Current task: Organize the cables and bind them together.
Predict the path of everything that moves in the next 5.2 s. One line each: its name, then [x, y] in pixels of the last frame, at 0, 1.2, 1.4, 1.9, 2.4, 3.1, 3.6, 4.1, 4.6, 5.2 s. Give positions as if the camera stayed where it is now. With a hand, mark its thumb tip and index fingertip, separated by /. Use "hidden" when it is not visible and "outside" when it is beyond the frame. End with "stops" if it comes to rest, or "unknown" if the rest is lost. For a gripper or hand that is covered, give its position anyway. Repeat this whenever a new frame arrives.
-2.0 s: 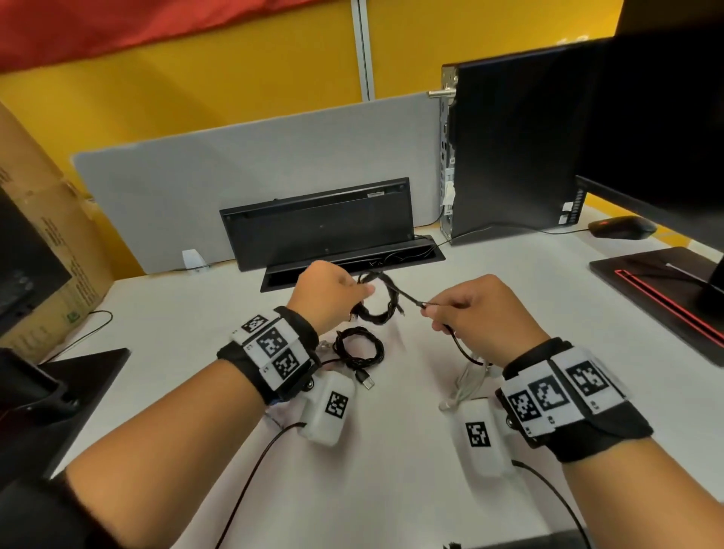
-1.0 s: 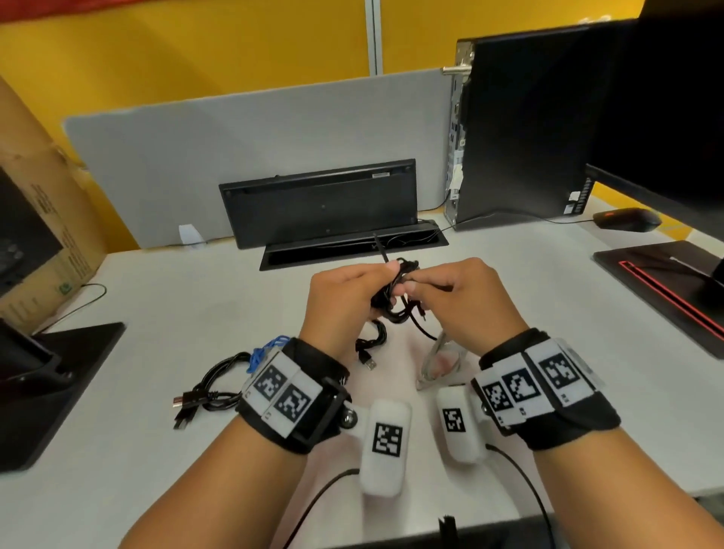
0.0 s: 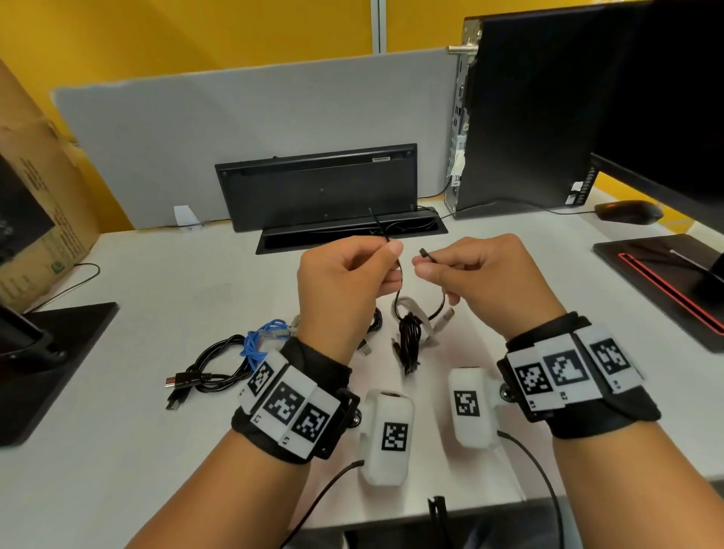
black zip tie: [416, 312] [430, 282] [433, 279] [440, 295] [408, 295] [406, 274] [409, 279] [411, 285] [412, 280] [398, 290]
coiled white USB cable: [423, 318] [450, 341] [453, 340] [460, 335] [449, 340] [426, 325] [433, 328] [436, 343] [442, 338] [433, 339]
coiled thin black cable: [408, 340] [429, 347] [433, 346] [437, 348] [426, 351] [413, 331] [418, 334] [417, 345] [421, 345] [415, 339]
coiled black USB cable: [373, 323] [359, 312] [367, 299] [426, 246] [409, 274] [404, 327] [408, 332] [399, 353] [404, 349] [401, 338]
coiled grey cable: hidden [344, 337] [344, 337] [344, 337] [344, 337] [344, 337] [344, 337] [337, 334] [354, 244] [392, 267]
left hand: [392, 245]/[394, 247] [356, 306]/[337, 297] [360, 282]/[344, 285] [415, 235]/[414, 237] [410, 266]/[418, 257] [411, 243]/[379, 169] [403, 244]/[416, 230] [324, 308]/[314, 303] [355, 225]/[341, 235] [392, 266]/[391, 247]
right hand: [418, 262]/[415, 261] [428, 267]/[428, 279] [427, 268]/[426, 281] [425, 267]/[432, 287] [410, 272]/[404, 273] [410, 261]/[409, 266] [414, 259]/[402, 252] [411, 269]/[404, 281] [405, 267]/[404, 287] [395, 263]/[377, 282]

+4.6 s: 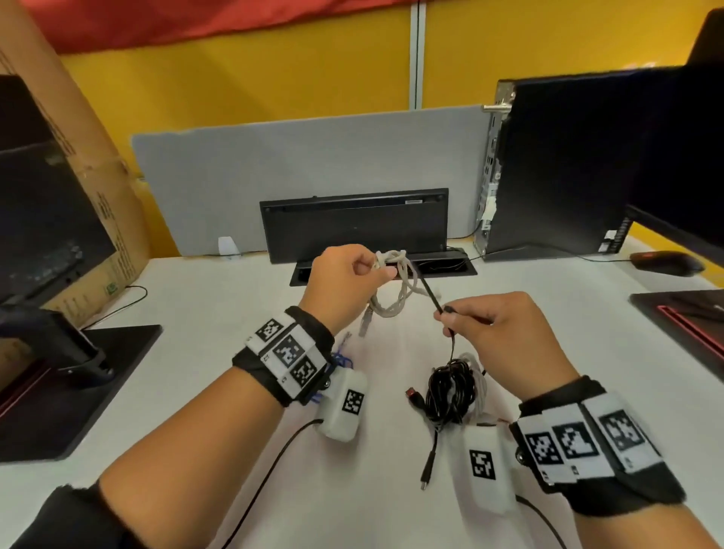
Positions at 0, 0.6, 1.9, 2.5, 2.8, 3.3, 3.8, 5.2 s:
black zip tie: [448, 324] [433, 333] [415, 332] [416, 324] [418, 321] [410, 325] [414, 336] [403, 310]
coiled white USB cable: [477, 385] [468, 385] [447, 388] [447, 387] [447, 388] [449, 387] [450, 386] [436, 370]
coiled thin black cable: [456, 391] [450, 383] [432, 393] [432, 391] [432, 392] [435, 393] [434, 390] [421, 375]
coiled black USB cable: [442, 394] [438, 384] [421, 400] [422, 396] [422, 398] [425, 398] [424, 395] [413, 381]
coiled grey cable: [390, 284] [428, 310] [410, 381] [404, 384] [404, 383] [403, 385] [408, 379] [389, 384]
coiled blue network cable: [337, 364] [337, 364] [337, 364] [325, 377] [330, 376] [363, 287] [410, 301] [381, 356]
left hand: [393, 267]/[378, 275] [429, 309]/[429, 291] [415, 316]/[419, 316] [326, 353]/[313, 337] [322, 359]/[312, 351] [362, 262]/[363, 259] [384, 274]/[395, 268] [408, 273]/[412, 275]
right hand: [441, 311]/[440, 330] [431, 306]/[414, 324] [421, 305]/[413, 300] [419, 302]/[415, 296] [423, 305]/[414, 309] [405, 306]/[402, 329] [411, 296]/[399, 313] [403, 297]/[396, 293]

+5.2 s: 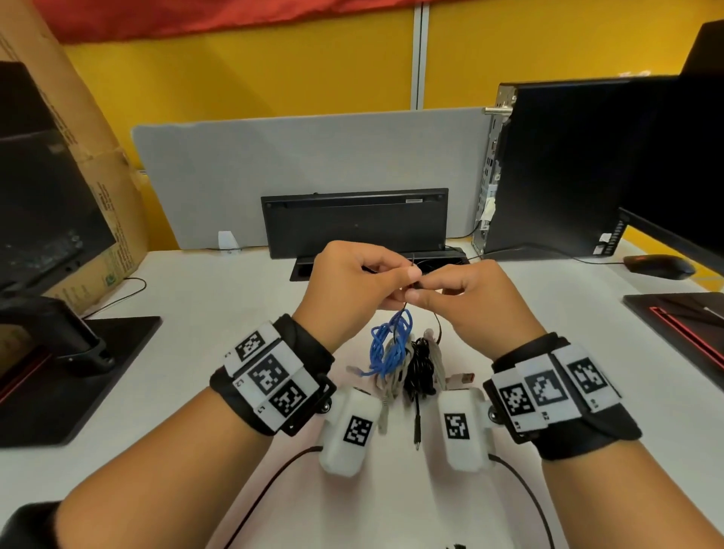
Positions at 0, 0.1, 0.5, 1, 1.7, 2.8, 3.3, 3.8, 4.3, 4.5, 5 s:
black zip tie: [406, 303] [403, 304] [396, 304] [400, 303] [400, 296] [350, 236] [413, 221] [414, 224] [414, 239] stops
coiled white USB cable: [438, 362] [437, 363] [428, 368] [430, 367] [433, 353] [400, 292] [413, 283] [420, 280] [416, 282] stops
coiled thin black cable: [423, 367] [423, 367] [417, 374] [419, 375] [421, 362] [388, 298] [402, 292] [409, 289] [405, 291] stops
coiled black USB cable: [415, 372] [415, 373] [410, 380] [413, 381] [413, 368] [381, 301] [398, 297] [405, 294] [400, 297] stops
coiled grey cable: [391, 376] [395, 378] [391, 390] [392, 390] [393, 372] [368, 301] [386, 300] [391, 300] [388, 302] stops
coiled blue network cable: [389, 344] [387, 348] [374, 361] [379, 359] [386, 339] [355, 281] [370, 282] [377, 273] [374, 276] stops
coiled thick black cable: [249, 399] [249, 399] [249, 399] [278, 365] [403, 259] [335, 264] [346, 269] [351, 260] [348, 266] stops
left hand: [412, 268]/[416, 269] [403, 268]/[407, 270] [286, 337]/[289, 325] [282, 344]/[271, 343] [393, 275]/[403, 263] [350, 214]/[348, 214] [366, 210]/[373, 214] [387, 205]/[394, 207] stops
right hand: [406, 291]/[400, 287] [404, 289]/[398, 290] [393, 295]/[390, 306] [397, 295]/[394, 306] [402, 278]/[395, 296] [394, 220]/[396, 225] [410, 201]/[409, 198] [407, 194]/[404, 188] [402, 200]/[400, 192] [400, 201]/[398, 193] [405, 205]/[401, 198]

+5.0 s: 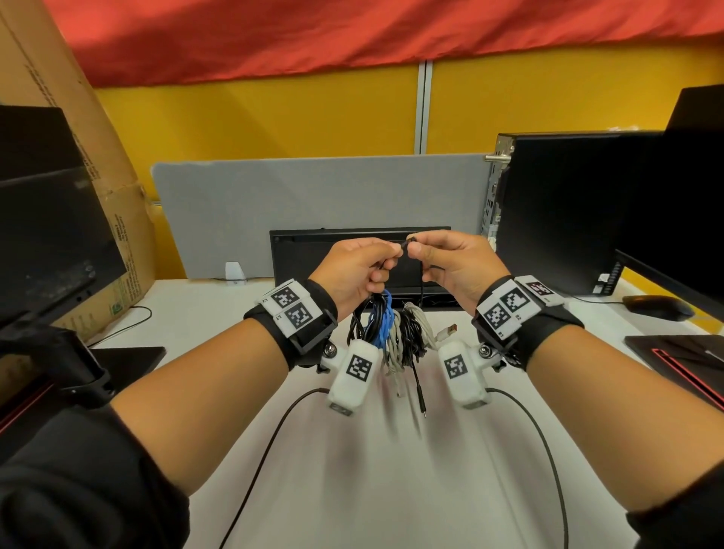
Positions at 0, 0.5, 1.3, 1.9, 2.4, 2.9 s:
black zip tie: [421, 283] [421, 285] [417, 290] [413, 288] [403, 268] [391, 260]
coiled white USB cable: [423, 325] [424, 324] [416, 336] [417, 339] [415, 333] [414, 329]
coiled blue network cable: [385, 320] [386, 321] [378, 322] [379, 327] [379, 320] [376, 332]
left hand: [396, 251]/[403, 253] [398, 251]/[403, 255] [398, 262]/[401, 259] [395, 265]/[400, 263] [388, 278]/[390, 274] [383, 297]/[383, 294]
right hand: [412, 248]/[408, 240] [412, 246]/[408, 238] [403, 244]/[405, 257] [402, 246]/[405, 258] [408, 227]/[413, 239] [406, 200]/[411, 200]

